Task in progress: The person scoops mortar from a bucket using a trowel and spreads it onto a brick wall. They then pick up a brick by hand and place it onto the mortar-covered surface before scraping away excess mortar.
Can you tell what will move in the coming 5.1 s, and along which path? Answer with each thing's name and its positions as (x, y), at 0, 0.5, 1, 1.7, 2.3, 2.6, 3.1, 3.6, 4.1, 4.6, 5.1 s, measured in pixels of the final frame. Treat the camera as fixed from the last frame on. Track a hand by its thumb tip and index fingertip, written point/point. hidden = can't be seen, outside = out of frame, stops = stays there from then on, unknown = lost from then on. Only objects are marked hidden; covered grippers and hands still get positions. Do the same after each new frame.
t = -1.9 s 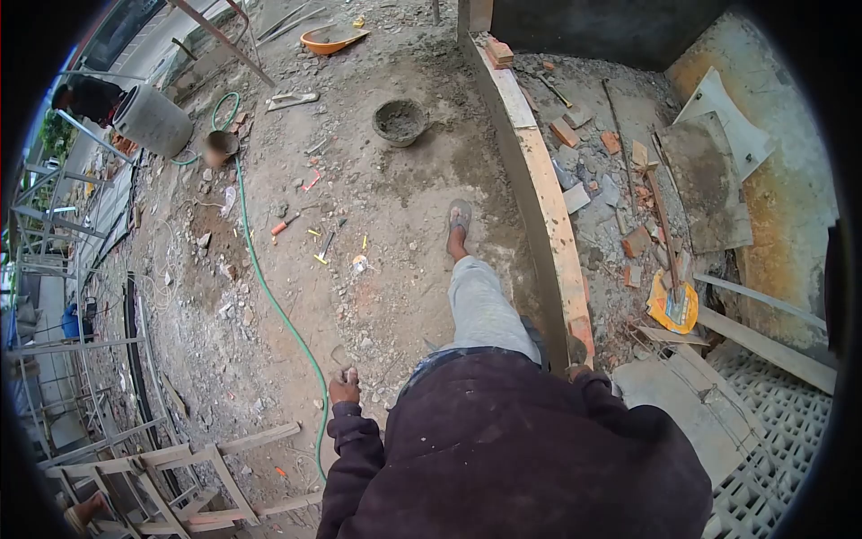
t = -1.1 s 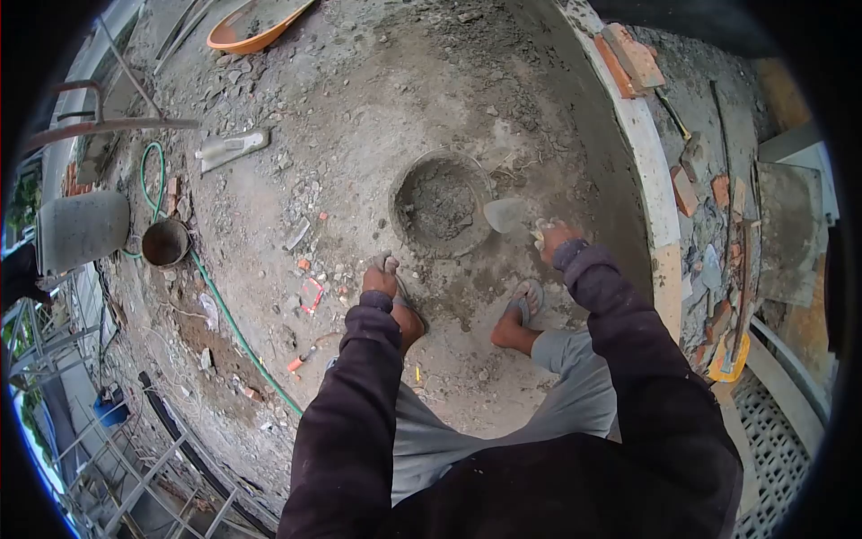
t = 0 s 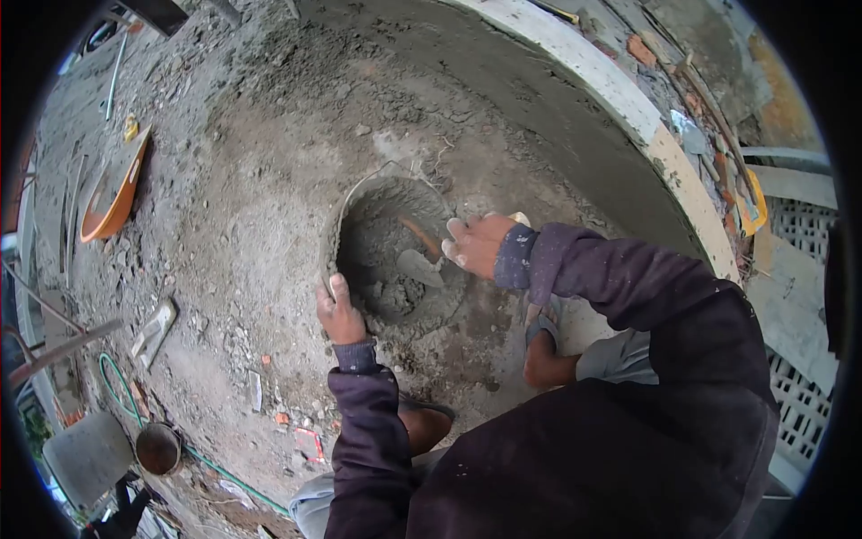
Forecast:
mortar bucket: (396, 256) (402, 252) (421, 240) (374, 274) (367, 273) (369, 271) (372, 271) (370, 263) (382, 250) (412, 237) (431, 235)
trowel with wooden handle: (428, 265) (534, 132) (437, 267) (482, 238) (562, 188) (556, 148) (549, 151) (559, 118) (542, 155) (538, 229) (443, 270)
left hand: (334, 277)/(334, 269) (336, 284)/(334, 277) (405, 231)/(389, 227) (317, 323)/(315, 313) (306, 320)/(308, 311) (312, 316)/(312, 307) (309, 316)/(312, 307) (302, 299)/(306, 290) (306, 251)/(311, 248) (363, 220)/(350, 217) (408, 218)/(389, 215)
right hand: (472, 255)/(447, 241) (529, 150)/(535, 150) (466, 275)/(462, 265) (524, 235)/(510, 224) (561, 215)/(570, 204) (556, 170)/(561, 163) (557, 188)/(561, 180) (559, 140)/(561, 139) (551, 174)/(556, 176) (571, 254)/(571, 239) (481, 263)/(464, 250)

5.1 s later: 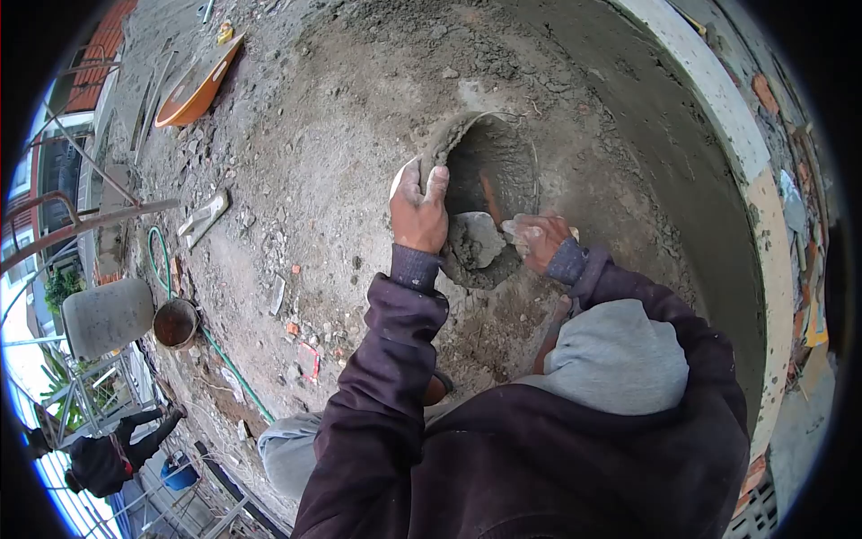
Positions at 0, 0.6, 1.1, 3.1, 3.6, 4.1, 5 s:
mortar bucket: (477, 195) (433, 209) (430, 217) hidden hidden hidden (414, 91)
trowel with wooden handle: (482, 237) (591, 81) (635, 199) hidden hidden (551, 138) (446, 155)
left hand: (443, 166)/(430, 159) (344, 240)/(352, 232) (348, 249)/(351, 237) unknown
right hand: (525, 244)/(511, 225) (586, 102)/(587, 102) (627, 204)/(627, 200) unknown

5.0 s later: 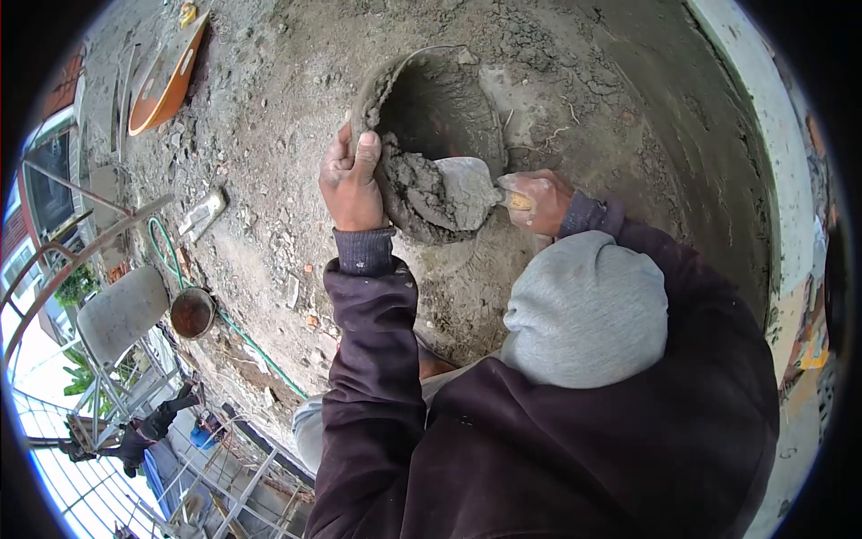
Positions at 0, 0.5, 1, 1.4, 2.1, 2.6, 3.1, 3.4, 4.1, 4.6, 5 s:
mortar bucket: (431, 137) (413, 151) (378, 143) (394, 139) (392, 148) (382, 146) (415, 167) (397, 163) (368, 152) (398, 153) (388, 157)
trowel with wooden handle: (469, 193) (596, 63) (679, 121) (591, 19) (692, 167) (755, 256) (454, 130) (419, 195) outside (587, 27) outside
left hand: (372, 137)/(364, 119) (321, 165)/(320, 149) (291, 137)/(295, 123) (309, 124)/(314, 110) (295, 126)/(297, 114) (287, 125)/(291, 114) (389, 127)/(370, 109) (335, 164)/(330, 150) (294, 183)/(294, 170) (301, 178)/(298, 165) (292, 179)/(294, 170)
right hand: (516, 207)/(503, 179) (589, 97)/(593, 98) (658, 148)/(656, 147) (587, 48)/(595, 52) (672, 211)/(681, 203) (725, 293)/(737, 277) (491, 137)/(467, 127) (480, 204)/(450, 185) outside (580, 47)/(575, 41) outside/(529, 7)

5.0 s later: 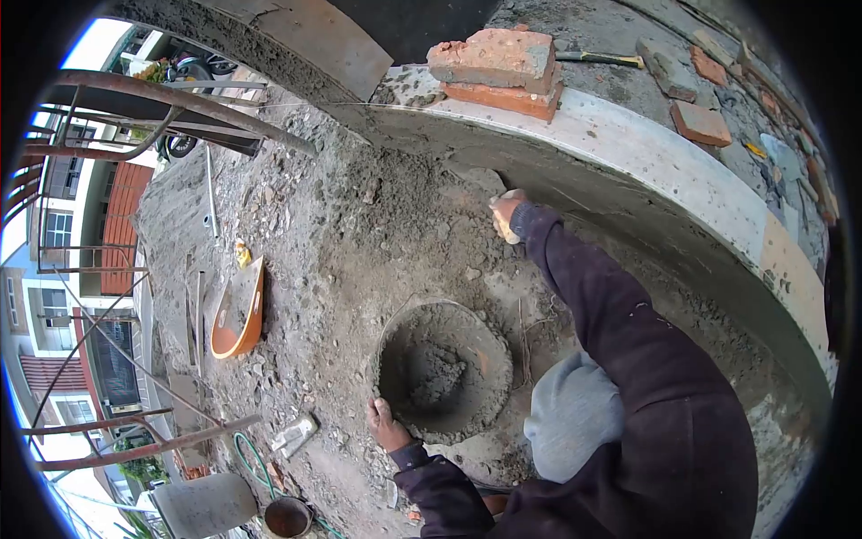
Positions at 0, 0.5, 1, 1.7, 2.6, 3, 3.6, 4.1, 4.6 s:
mortar bucket: (442, 372) (431, 368) (446, 363) (452, 330) (328, 234) (312, 223) (302, 247) (308, 246) (312, 243)
trowel with wooden handle: (486, 185) (561, 203) (573, 226) (647, 283) (379, 226) (339, 259) (371, 197) (444, 154) (435, 170)
left hand: (380, 400)/(379, 394) (364, 373)/(367, 367) (375, 361)/(369, 351) (405, 348)/(394, 321) (306, 229)/(309, 207) (298, 220)/(307, 198) (275, 251)/(276, 235) (277, 239)/(279, 229) (284, 233)/(285, 220)
right hand: (496, 197)/(490, 210) (585, 233)/(586, 225) (583, 256)/(587, 251) (664, 320)/(663, 307) (407, 199)/(404, 192) (357, 263)/(351, 248) (384, 223)/(394, 216) (446, 178)/(454, 176) (448, 191)/(459, 182)

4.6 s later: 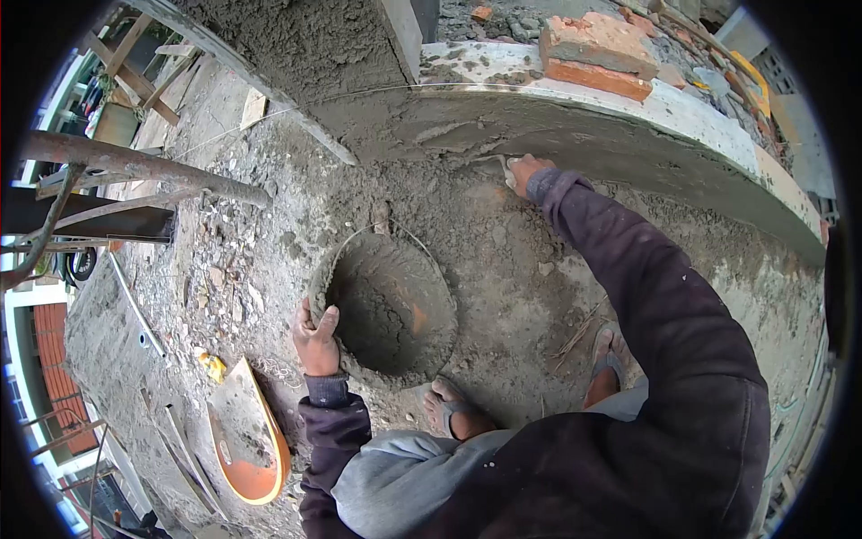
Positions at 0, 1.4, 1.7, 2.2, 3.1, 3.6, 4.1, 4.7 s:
mortar bucket: (385, 307) (364, 311) (346, 317) (340, 320) (334, 332) (289, 378) (300, 368) (333, 320)
trowel with wooden handle: (485, 167) (395, 334) (387, 254) (474, 137) (478, 176) (404, 207) (403, 159) (436, 211)
left hand: (332, 309)/(320, 290) (327, 319)/(316, 304) (290, 333)/(290, 320) (290, 325)/(289, 312) (282, 351)/(277, 339) (265, 409)/(253, 402) (266, 410)/(253, 406) (294, 333)/(283, 323)
right hand: (515, 186)/(517, 174) (433, 339)/(419, 323) (429, 276)/(427, 250) (496, 161)/(497, 163) (501, 196)/(505, 186) (417, 232)/(430, 228) (420, 183)/(425, 170) (451, 245)/(456, 238)

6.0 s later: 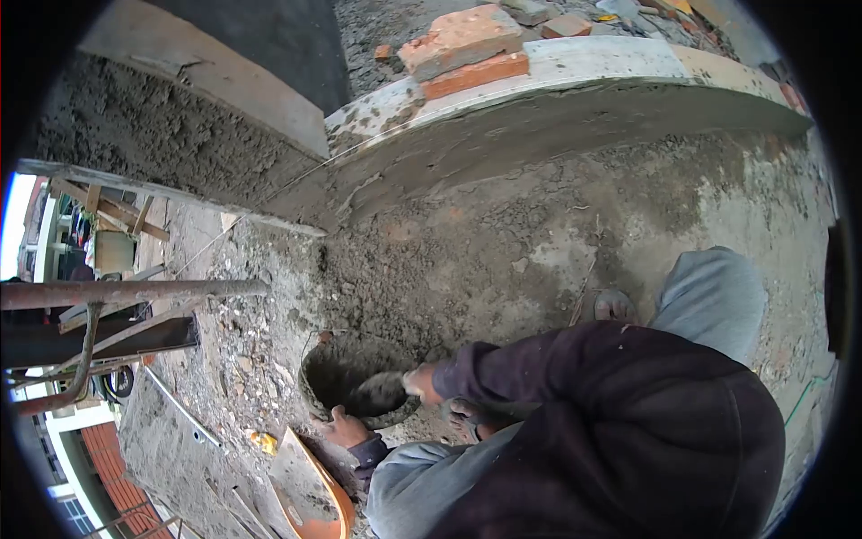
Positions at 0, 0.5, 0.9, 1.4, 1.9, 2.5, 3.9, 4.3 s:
mortar bucket: (358, 380) (353, 380) (348, 381) (342, 381) (337, 385) (334, 426) (366, 354) (364, 358)
trowel with wooden handle: (382, 391) (402, 357) (417, 332) (433, 302) (378, 370) (429, 286) (394, 373) (393, 351)

